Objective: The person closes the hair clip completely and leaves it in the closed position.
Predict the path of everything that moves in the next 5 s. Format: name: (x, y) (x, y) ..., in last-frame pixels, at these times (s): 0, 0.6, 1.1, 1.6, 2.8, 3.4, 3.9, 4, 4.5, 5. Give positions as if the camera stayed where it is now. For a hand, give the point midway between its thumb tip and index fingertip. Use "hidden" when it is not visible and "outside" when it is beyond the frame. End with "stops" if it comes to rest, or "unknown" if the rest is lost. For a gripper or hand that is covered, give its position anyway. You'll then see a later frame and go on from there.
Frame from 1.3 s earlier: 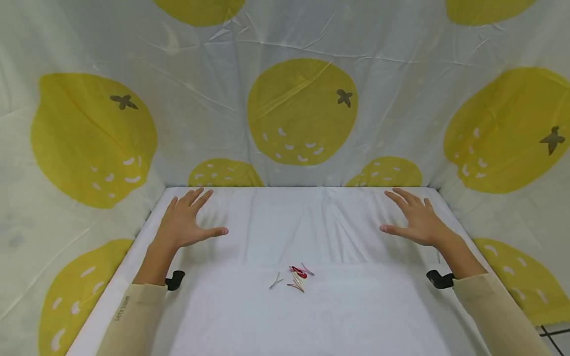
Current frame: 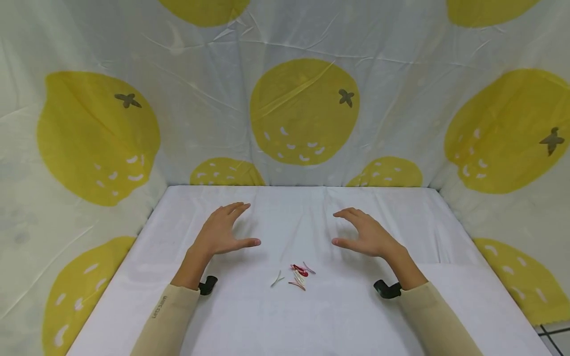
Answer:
light pink hair clip: (309, 269) (309, 269) (309, 269) (309, 269) (303, 245) (298, 234) (297, 223) stops
left hand: (247, 224) (259, 232) (267, 236) (274, 241) (285, 243) (288, 235) (286, 225) (286, 225) (289, 224) (290, 221)
right hand: (328, 229) (314, 246) (307, 261) (306, 272) (300, 252) (296, 239) (293, 226) stops

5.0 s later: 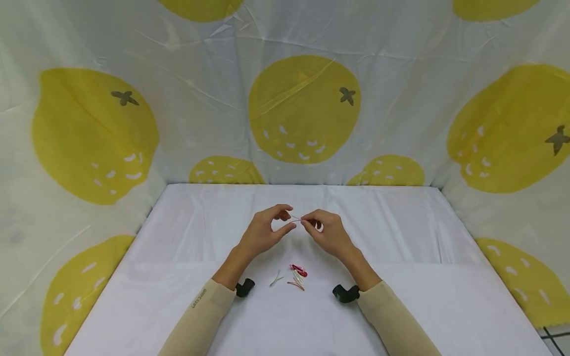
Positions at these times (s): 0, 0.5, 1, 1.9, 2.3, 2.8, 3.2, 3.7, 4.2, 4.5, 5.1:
light pink hair clip: (297, 220) (297, 221) (297, 220) (296, 221) (296, 221) (296, 220) (296, 221) (296, 221) (295, 218) (294, 210) (294, 206)
left hand: (289, 221) (289, 222) (288, 222) (287, 225) (287, 224) (287, 223) (287, 224) (287, 224) (285, 219) (284, 213) (284, 206)
right hand: (296, 223) (295, 223) (296, 223) (295, 224) (295, 224) (295, 223) (295, 224) (295, 224) (294, 220) (293, 211) (294, 207)

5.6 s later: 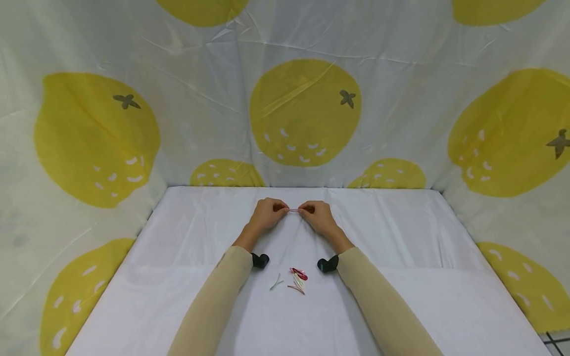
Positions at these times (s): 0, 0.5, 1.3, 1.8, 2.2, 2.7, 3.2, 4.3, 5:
left hand: (283, 210) (282, 210) (282, 211) (280, 213) (277, 214) (270, 217) (267, 227) (286, 254) (289, 263)
right hand: (293, 210) (293, 210) (294, 211) (295, 213) (299, 214) (307, 215) (308, 223) (299, 251) (295, 265)

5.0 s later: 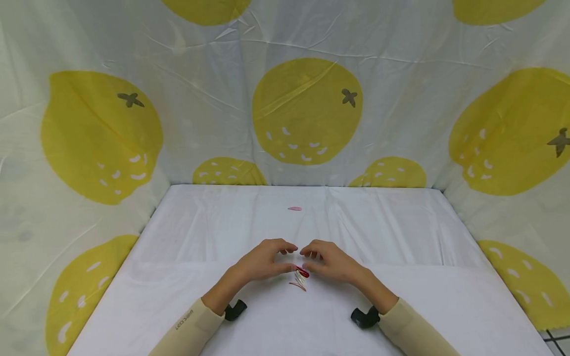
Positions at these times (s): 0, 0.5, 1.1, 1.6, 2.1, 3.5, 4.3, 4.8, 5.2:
pink hair clip: (298, 270) (298, 270) (298, 268) (298, 269) (297, 265) (296, 232) (298, 213) stops
left hand: (290, 260) (290, 266) (289, 271) (289, 272) (290, 269) (286, 236) (289, 217) stops
right hand: (296, 262) (295, 271) (294, 272) (294, 272) (294, 269) (294, 233) (295, 217) stops

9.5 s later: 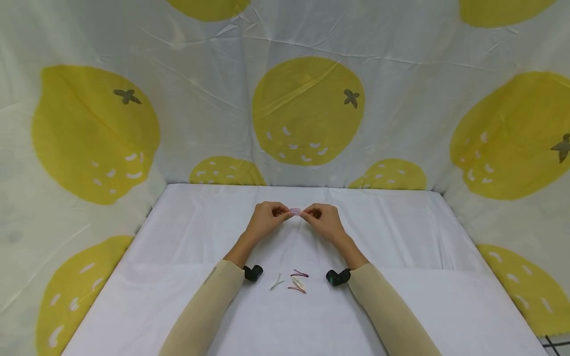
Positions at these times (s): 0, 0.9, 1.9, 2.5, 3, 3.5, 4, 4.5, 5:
left hand: (285, 215) (282, 214) (283, 214) (279, 215) (274, 216) (275, 222) (276, 240) (281, 260) (284, 272)
right hand: (296, 215) (295, 215) (295, 214) (298, 215) (301, 219) (310, 226) (307, 241) (298, 262) (294, 276)

